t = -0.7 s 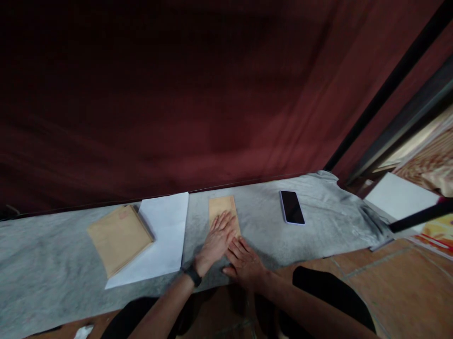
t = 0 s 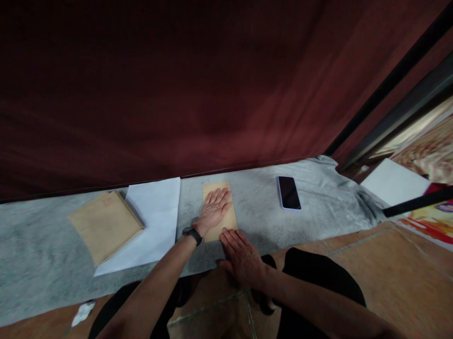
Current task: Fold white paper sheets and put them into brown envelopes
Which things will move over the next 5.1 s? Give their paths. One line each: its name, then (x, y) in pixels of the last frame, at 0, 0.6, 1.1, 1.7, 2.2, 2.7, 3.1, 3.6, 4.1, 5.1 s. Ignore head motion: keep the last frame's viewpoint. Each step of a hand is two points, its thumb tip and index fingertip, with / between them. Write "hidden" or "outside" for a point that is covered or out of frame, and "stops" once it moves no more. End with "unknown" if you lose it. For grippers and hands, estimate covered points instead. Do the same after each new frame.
brown envelope: (220, 211) (220, 211) (220, 211) (220, 211) (220, 211) (218, 210) (220, 205) (257, 191) stops
left hand: (228, 204)/(230, 192) (225, 256)/(229, 237) (221, 263)/(222, 240) (220, 266)/(221, 243) (219, 265)/(220, 241) (219, 264)/(219, 241) (221, 266)/(220, 241) (221, 267)/(221, 243) (203, 257)/(201, 234) (152, 249)/(158, 252)
right hand: (219, 266)/(219, 239) (233, 243)/(233, 224) (229, 253)/(231, 232) (225, 242)/(222, 228) (219, 208)/(223, 200) (234, 231)/(232, 229) (233, 228)/(237, 226) (267, 208)/(272, 208) unknown

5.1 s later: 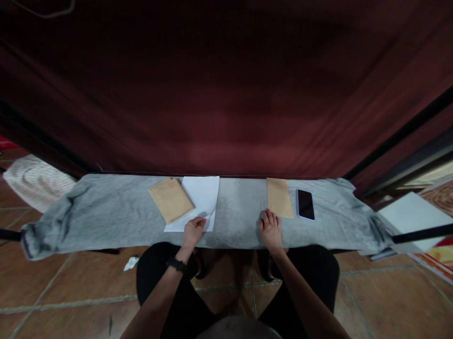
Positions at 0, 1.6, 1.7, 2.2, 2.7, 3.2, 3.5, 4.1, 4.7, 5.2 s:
white paper sheet: (197, 202) (247, 211) (247, 211) (246, 210) stops
left hand: (203, 220)/(206, 223) (241, 226)/(239, 216) (240, 225)/(237, 213) (239, 225)/(235, 213) (230, 200)/(228, 196) (242, 211)/(241, 202) (231, 201)/(227, 193) (228, 196)/(225, 188) (241, 201)/(235, 192) (239, 201)/(233, 193)
right hand: (263, 222)/(263, 213) (270, 221)/(267, 214) (269, 220)/(269, 211) (257, 222)/(257, 211) (258, 225)/(257, 213) (248, 213)/(247, 204) (248, 208)/(247, 199) (244, 206)/(243, 197) (251, 197)/(252, 188) (246, 218)/(249, 207)

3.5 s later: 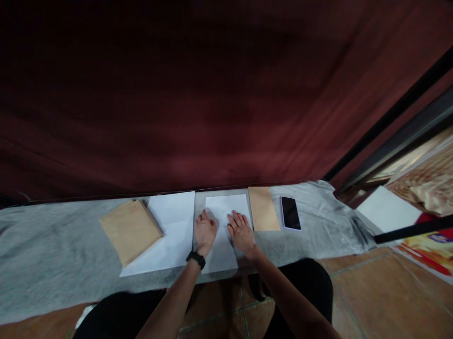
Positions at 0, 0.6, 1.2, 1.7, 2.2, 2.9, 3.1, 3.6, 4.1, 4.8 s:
white paper sheet: (226, 231) (223, 230) (225, 229) (225, 228) (224, 228) (224, 229) (225, 229) (225, 246) (226, 242) (224, 233)
left hand: (210, 221)/(205, 212) (205, 217)/(201, 207) (221, 220)/(214, 210) (218, 220)/(212, 211) (227, 256)/(225, 240) (215, 272)/(217, 256) (209, 270)/(216, 255) (200, 295)/(215, 282) (201, 270)/(205, 267) (201, 243)/(200, 247)
right hand: (229, 227)/(228, 216) (225, 226)/(224, 215) (232, 213)/(232, 203) (227, 240)/(230, 226) (235, 244)/(236, 229) (240, 270)/(237, 252) (241, 269)/(237, 253) (257, 273)/(245, 269) (252, 260)/(247, 257) (247, 235)/(248, 234)

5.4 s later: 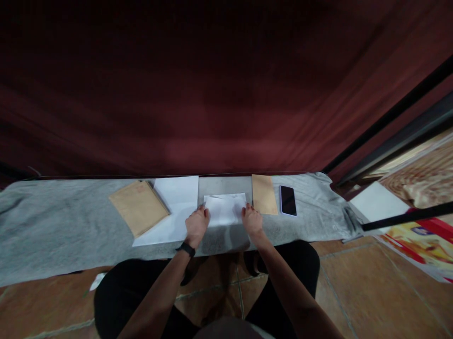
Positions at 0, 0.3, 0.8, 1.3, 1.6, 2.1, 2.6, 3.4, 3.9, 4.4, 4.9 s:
left hand: (206, 211)/(203, 212) (206, 208)/(203, 210) (207, 208)/(204, 208) (222, 212)/(221, 202) (224, 215)/(221, 204) (223, 212)/(220, 201) (217, 209)/(211, 199) (211, 228)/(218, 220) (214, 211)/(202, 202) (214, 224)/(207, 205) (228, 220)/(226, 208)
right hand: (245, 210)/(247, 206) (244, 206)/(247, 202) (228, 211)/(230, 200) (228, 215)/(230, 203) (230, 211)/(230, 202) (231, 208)/(233, 197) (230, 208)/(233, 197) (226, 229)/(227, 216) (236, 207)/(230, 203) (248, 225)/(251, 212) (230, 223)/(228, 211)

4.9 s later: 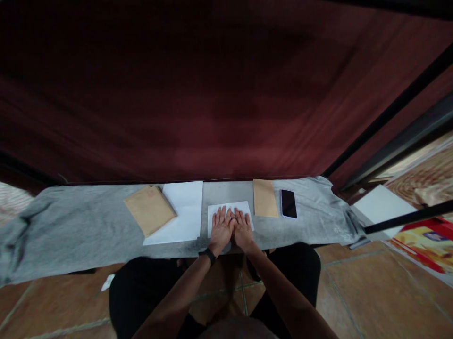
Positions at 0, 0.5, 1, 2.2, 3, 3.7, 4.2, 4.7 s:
left hand: (230, 222)/(229, 211) (226, 218)/(224, 207) (220, 220)/(215, 208) (232, 240)/(233, 226) (228, 219)/(230, 208) (225, 223)/(222, 212) (224, 233)/(224, 221) (219, 230)/(216, 217)
right hand: (232, 225)/(231, 214) (231, 216)/(231, 206) (235, 217)/(237, 206) (237, 236)/(235, 224) (232, 220)/(232, 211) (235, 212)/(237, 202) (249, 226)/(252, 219) (251, 212)/(249, 213)

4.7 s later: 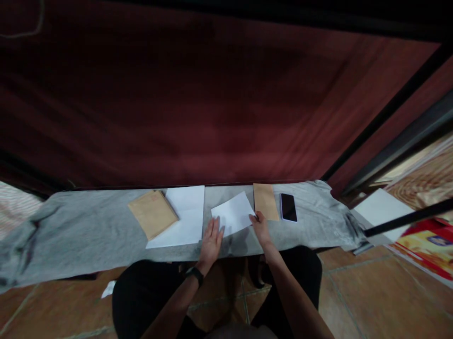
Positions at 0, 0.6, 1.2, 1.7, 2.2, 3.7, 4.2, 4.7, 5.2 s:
white paper sheet: (233, 213) (231, 225) (231, 225) (231, 224) (231, 227) (231, 224) (231, 224) (230, 222) (230, 219)
left hand: (220, 232)/(217, 220) (223, 229)/(224, 218) (233, 217)/(233, 207) (242, 222)/(244, 213) (230, 249)/(232, 234) (219, 245)/(227, 237) (219, 246)/(224, 243) (218, 231)/(219, 234) (218, 220)/(217, 223)
right hand: (252, 214)/(250, 216) (245, 245)/(236, 239) (243, 248)/(235, 239) (244, 248)/(235, 238) (245, 248)/(236, 239) (248, 234)/(238, 227) (249, 242)/(244, 240) (246, 227)/(245, 230) (244, 219)/(246, 221)

